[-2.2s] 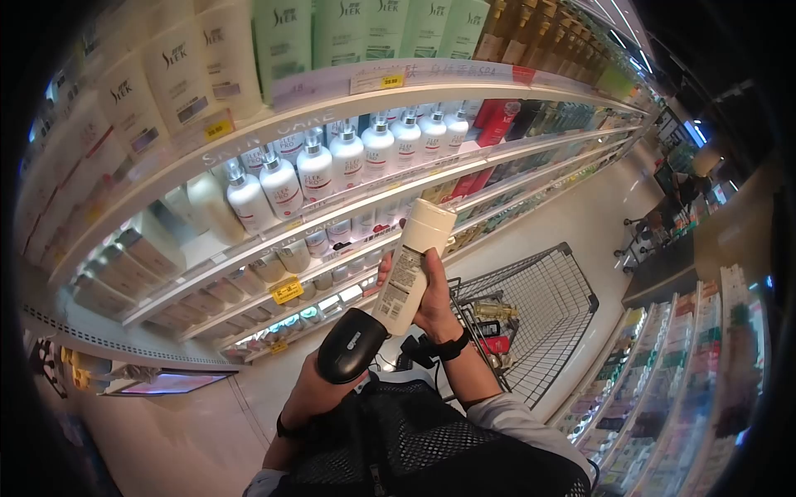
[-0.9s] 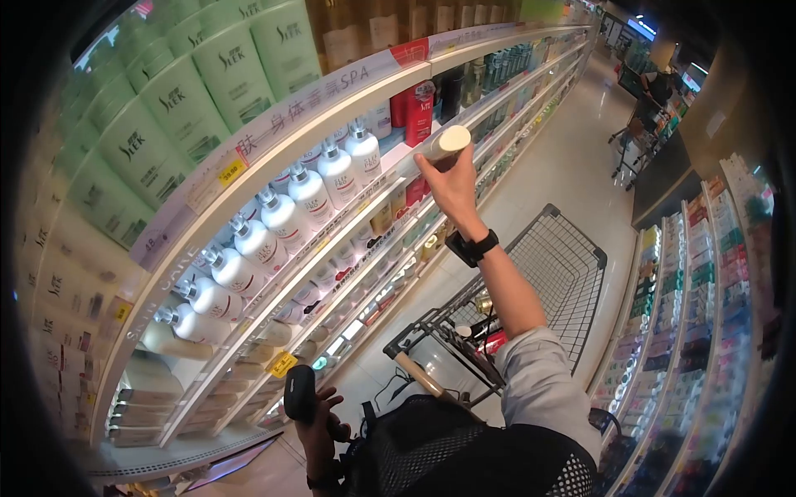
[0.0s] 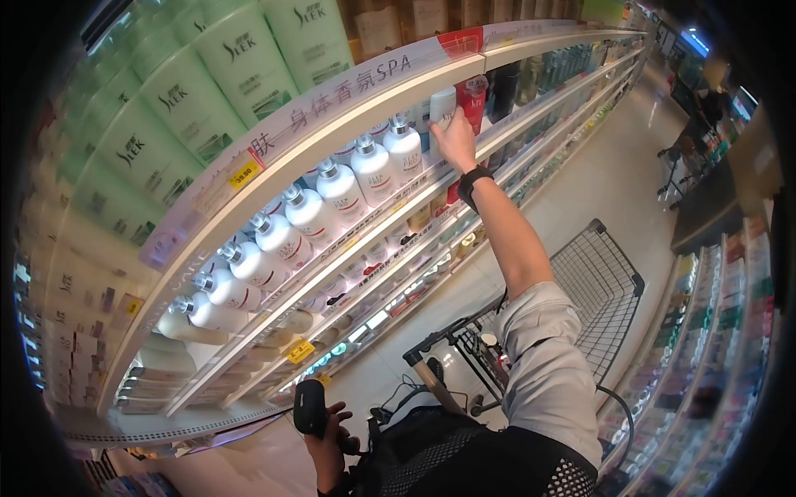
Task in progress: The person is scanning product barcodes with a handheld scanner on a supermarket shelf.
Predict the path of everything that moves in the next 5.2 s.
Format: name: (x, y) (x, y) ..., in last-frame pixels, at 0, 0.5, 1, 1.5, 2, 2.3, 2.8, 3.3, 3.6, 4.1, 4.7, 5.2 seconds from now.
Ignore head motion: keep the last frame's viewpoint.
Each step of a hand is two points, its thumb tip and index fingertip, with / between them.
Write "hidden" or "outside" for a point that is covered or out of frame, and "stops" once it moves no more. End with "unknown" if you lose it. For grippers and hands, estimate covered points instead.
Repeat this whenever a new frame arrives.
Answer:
black handheld barcode scanner: (310, 408) (322, 419) (416, 415) (461, 393) (462, 388) (468, 387) (395, 396) (288, 434) (261, 448) (255, 455) (279, 472) (276, 482)
cream SLEK bottle: hidden hidden (484, 331) (484, 331) (488, 325) (508, 323) (509, 341) (344, 425) (302, 435) (285, 444) (318, 428) (323, 447)
wire shopping cart: (572, 304) (572, 304) (550, 329) (559, 310) stops
left hand: (335, 414)/(334, 406) (343, 435)/(346, 424) (414, 434)/(418, 418) (463, 401)/(478, 384) (467, 402)/(471, 379) (471, 404)/(473, 374) (412, 413)/(410, 389) (311, 455)/(304, 431) (286, 470)/(275, 444) (272, 475)/(270, 453) (292, 477)/(273, 464) outside/(286, 487)
right hand: (430, 121)/(455, 106) (476, 370)/(487, 348) (459, 446)/(479, 429) (523, 337)/(528, 319) (499, 320)/(497, 313) (510, 319)/(516, 312) (535, 350)/(540, 339) (340, 419)/(341, 417) (276, 426)/(284, 422) (257, 437)/(264, 432) (292, 426)/(289, 416) (302, 472)/(288, 439)

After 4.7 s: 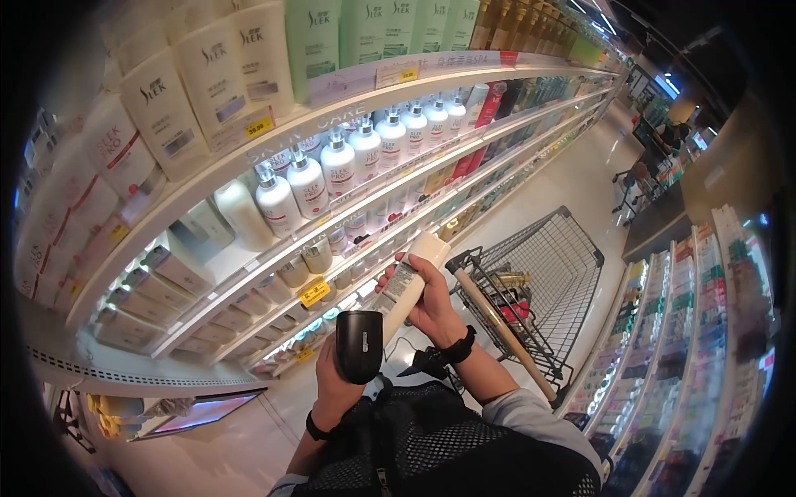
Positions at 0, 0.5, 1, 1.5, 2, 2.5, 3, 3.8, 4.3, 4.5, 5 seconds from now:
black handheld barcode scanner: (358, 345) (363, 351) (349, 307) (430, 241) (420, 255) (418, 251) (428, 245) (421, 249) stops
cream SLEK bottle: (405, 287) (442, 272) (412, 281) (488, 200) (506, 102) (488, 96) stops
left hand: (372, 352)/(354, 332) (375, 377)/(375, 356) (374, 325)/(358, 301) (450, 253)/(441, 246) (442, 260)/(432, 262) (440, 255)/(428, 259) (448, 254)/(440, 253) (442, 257)/(434, 257) stops
right hand: (412, 251)/(397, 254) (456, 261)/(435, 236) (423, 255)/(412, 250) (507, 182)/(512, 158) (508, 98)/(527, 89) (487, 91)/(502, 76) (482, 88)/(490, 74) (491, 82)/(482, 72) (498, 84)/(485, 73) (499, 86)/(491, 80) (498, 82)/(485, 75)

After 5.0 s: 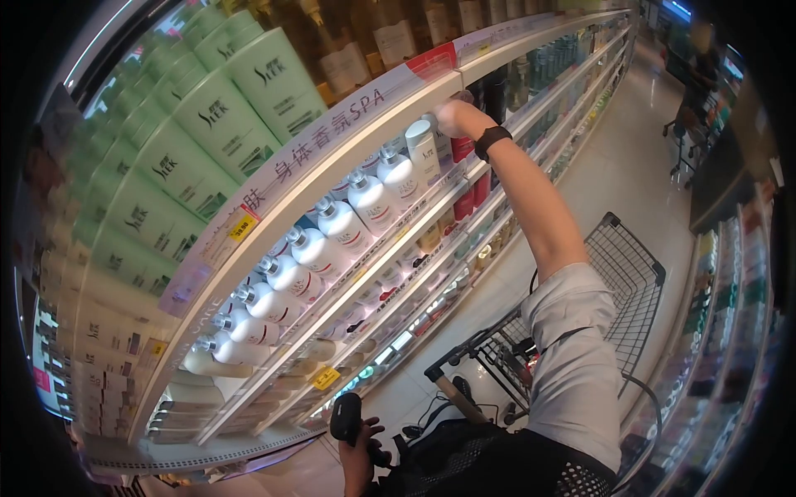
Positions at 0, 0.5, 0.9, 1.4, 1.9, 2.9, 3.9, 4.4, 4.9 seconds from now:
black handheld barcode scanner: (346, 417) (351, 416) (352, 414) (349, 417) (354, 414) (364, 442) (350, 454) (446, 457) (449, 448)
wire shopping cart: (590, 303) (590, 303) (590, 303) (590, 303) (590, 303) (590, 303) (536, 389) (567, 391) (565, 356)
left hand: (368, 425)/(365, 419) (373, 424)/(372, 417) (374, 421)/(372, 413) (371, 425)/(369, 417) (376, 422)/(373, 413) (380, 451)/(380, 440) (363, 468)/(366, 461) (448, 469)/(453, 451) (456, 461)/(465, 446)
right hand: (444, 119)/(423, 112) (428, 145)/(406, 127) (432, 132)/(413, 119) (433, 119)/(424, 109) (405, 141)/(399, 123) (430, 163)/(418, 147) (443, 436)/(457, 430) (468, 478)/(479, 465) (551, 393)/(567, 385)

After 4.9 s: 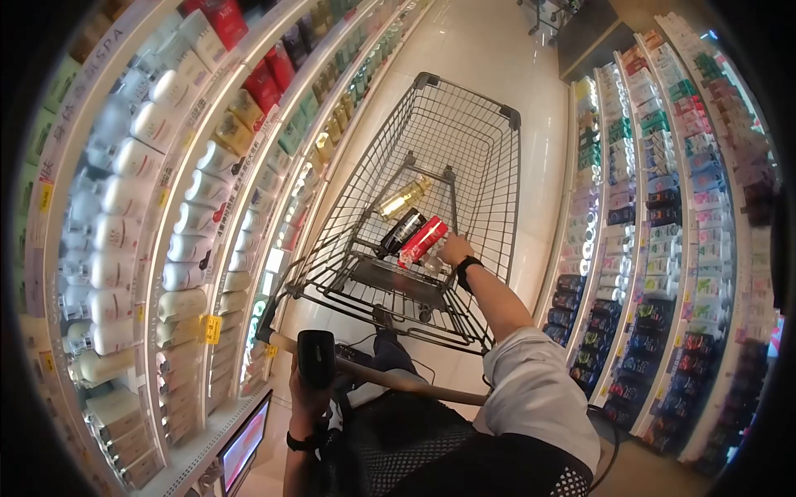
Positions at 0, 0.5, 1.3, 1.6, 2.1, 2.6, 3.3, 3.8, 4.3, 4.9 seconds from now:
black handheld barcode scanner: (316, 358) (321, 355) (224, 421) (204, 463) (213, 491) outside (203, 488) (211, 496) outside outside
beige square pump bottle: (439, 253) (444, 245) (275, 372) (223, 457) (220, 443) (210, 456) (204, 456) (170, 455) (130, 405) (131, 397)
left hand: (336, 372)/(332, 349) (334, 355)/(328, 334) (245, 432)/(232, 407) (224, 479)/(209, 452) outside/(212, 486) outside (211, 495)/(212, 485) outside/(217, 496) outside outside
right hand: (437, 254)/(454, 240) (441, 241)/(457, 235) (287, 393)/(292, 350) (196, 466)/(191, 441) (189, 448)/(188, 444) (182, 473)/(174, 468) (183, 488)/(176, 469) outside/(141, 474) (132, 452)/(115, 434) (127, 447)/(111, 427)

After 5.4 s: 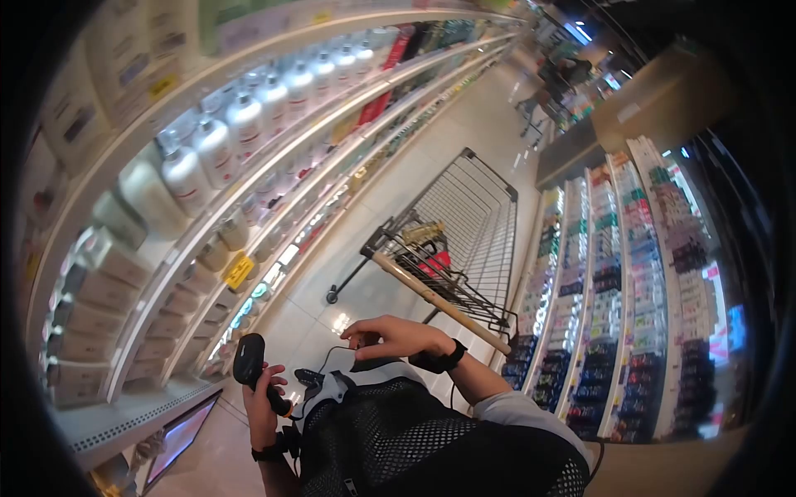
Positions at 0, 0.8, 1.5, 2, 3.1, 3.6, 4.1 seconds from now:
black handheld barcode scanner: (250, 360) (392, 276) (395, 282) (353, 296) (255, 471) (286, 464) (227, 412)
beige square pump bottle: hidden (450, 266) (455, 260) (454, 216) (342, 316) (330, 329) (263, 361)
left hand: (267, 366)/(267, 360) (409, 282)/(399, 285) (411, 285)/(406, 290) (378, 300)/(366, 288) (285, 485)/(262, 458) (307, 492)/(304, 454) (233, 418)/(244, 394)
right hand: (359, 352)/(347, 336) (451, 268)/(456, 257) (456, 249)/(464, 250) (498, 207)/(492, 207) (335, 290)/(272, 305) (324, 292)/(254, 316) (255, 402)/(243, 337)

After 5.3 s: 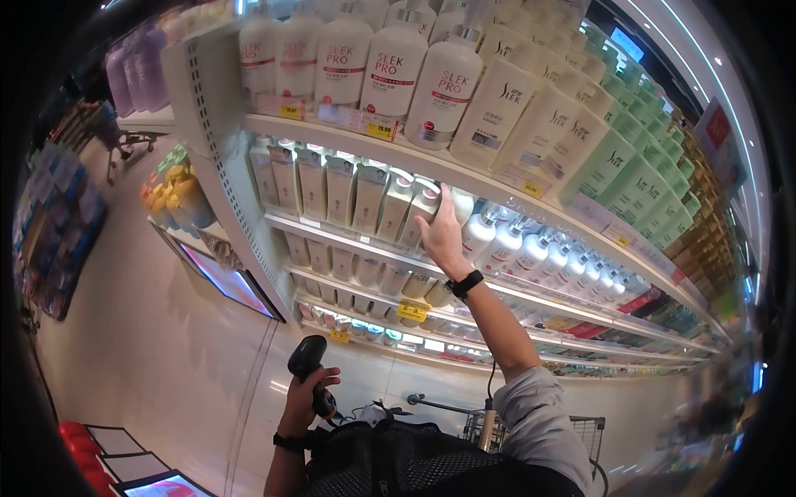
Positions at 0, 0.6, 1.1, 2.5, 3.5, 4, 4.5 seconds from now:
black handheld barcode scanner: (307, 358) (331, 322) (402, 325) (497, 378) (515, 396) (497, 382) (484, 367)
beige square pump bottle: (396, 206) (396, 206) (396, 206) (396, 206) (381, 202) (374, 210) (376, 249)
wire shopping cart: (553, 437) (553, 437) (537, 441) (565, 435) stops
left hand: (322, 368)/(322, 365) (344, 336)/(343, 333) (403, 342)/(402, 342) (504, 398)/(504, 388) (410, 204)/(418, 168) (403, 223)/(411, 194) (406, 254)/(403, 212)
right hand: (418, 214)/(444, 182) (411, 301)/(420, 278) (493, 405)/(500, 413) (519, 412)/(544, 395) (498, 412)/(502, 414) (481, 392)/(485, 401) (466, 380)/(467, 387)

